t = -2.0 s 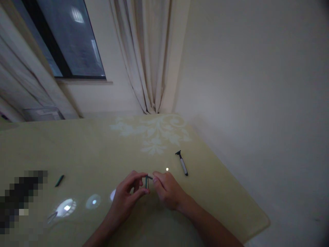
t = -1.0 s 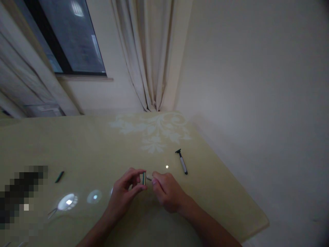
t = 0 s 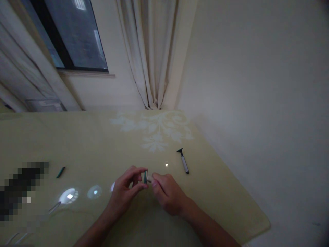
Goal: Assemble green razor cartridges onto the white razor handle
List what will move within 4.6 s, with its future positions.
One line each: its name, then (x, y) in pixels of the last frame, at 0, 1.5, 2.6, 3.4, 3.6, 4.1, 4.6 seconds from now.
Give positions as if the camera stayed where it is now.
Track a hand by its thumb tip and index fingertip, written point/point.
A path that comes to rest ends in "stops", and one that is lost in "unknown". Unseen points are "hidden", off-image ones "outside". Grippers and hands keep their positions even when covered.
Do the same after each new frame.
white toothbrush with dark bristles: (152, 183) (154, 176) (155, 177) (150, 184) (153, 180) stops

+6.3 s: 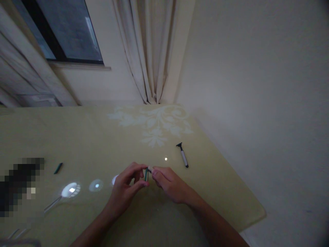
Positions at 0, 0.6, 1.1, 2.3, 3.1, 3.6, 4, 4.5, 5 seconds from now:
white toothbrush with dark bristles: (152, 172) (151, 176) (150, 182) (150, 175) (151, 174) (151, 172) (148, 180) (150, 175) (154, 167)
left hand: (148, 179)/(148, 168) (146, 177)/(147, 167) (147, 178)/(147, 166) (147, 178)/(146, 167) (146, 176)/(146, 166) stops
right hand: (152, 169)/(159, 183) (151, 173)/(159, 186) (150, 177)/(161, 191) (152, 167)/(157, 182) (150, 169)/(158, 181) (149, 169)/(156, 181) (148, 171)/(154, 183) (149, 170)/(157, 182) (152, 164)/(161, 177)

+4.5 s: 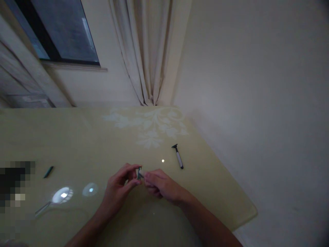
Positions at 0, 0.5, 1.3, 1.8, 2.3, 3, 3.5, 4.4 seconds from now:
green razor cartridge: (139, 174) (139, 172) (140, 173) (141, 176) (159, 167) (169, 153) stops
white toothbrush with dark bristles: (144, 177) (147, 169) (146, 173) (150, 175) (201, 144) (192, 146) (191, 148) (190, 150)
left hand: (140, 177)/(141, 167) (140, 177)/(141, 167) (141, 177)/(141, 167) (141, 179)/(142, 168) (160, 170)/(158, 163) (170, 155)/(166, 149) (168, 165)/(165, 167) (130, 173)/(141, 167)
right hand: (143, 172)/(151, 184) (147, 165)/(156, 178) (146, 168)/(153, 182) (145, 170)/(155, 181) (185, 137)/(178, 138) (182, 144)/(179, 147) (181, 145)/(180, 147) (176, 151)/(179, 153)

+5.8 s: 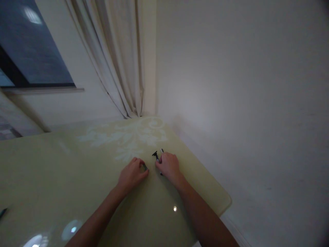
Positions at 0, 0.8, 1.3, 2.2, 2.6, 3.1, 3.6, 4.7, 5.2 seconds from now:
green razor cartridge: (144, 167) (92, 189) (91, 191) (88, 192) stops
white toothbrush with dark bristles: (163, 151) (163, 151) (164, 159) (109, 183) (102, 183) stops
white and black razor handle: (158, 163) (104, 186) (106, 188) (104, 187) (113, 188) (126, 183) (123, 189) (115, 198) (114, 196)
dark green razor cartridge: (154, 153) (101, 173) (100, 173) (101, 173) (115, 167) (120, 169) (111, 188) (108, 199) (106, 198)
left hand: (146, 169)/(144, 166) (96, 192)/(95, 186) (95, 194)/(96, 183) (107, 191)/(102, 201) (112, 198)/(108, 205) (104, 191)/(109, 198) (113, 192)/(115, 181) (108, 207)/(117, 190) (111, 203)/(114, 186)
right hand: (158, 161)/(160, 163) (99, 186)/(107, 181) (166, 156)/(170, 153) (108, 180)/(111, 179) (112, 186)/(114, 185) (119, 178)/(121, 188) (114, 191)/(118, 200) (114, 194)/(120, 210) (114, 192)/(121, 210)

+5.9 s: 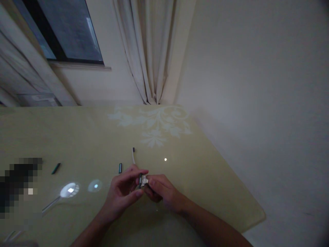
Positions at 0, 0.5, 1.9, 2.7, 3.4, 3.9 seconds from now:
white and black razor handle: (148, 182) (148, 181) (150, 182) (158, 172) (160, 166) (175, 147)
dark green razor cartridge: (140, 181) (141, 180) (143, 182) (142, 173) (148, 172) (155, 157)
left hand: (143, 189)/(148, 173) (144, 189)/(147, 171) (144, 192)/(148, 171) (145, 177)/(145, 162) (149, 177)/(149, 165) (157, 161)/(155, 152)
right hand: (150, 178)/(154, 195) (150, 179)/(156, 193) (152, 180)/(158, 193) (158, 169)/(163, 180) (148, 171)/(151, 172) (173, 145)/(172, 153)

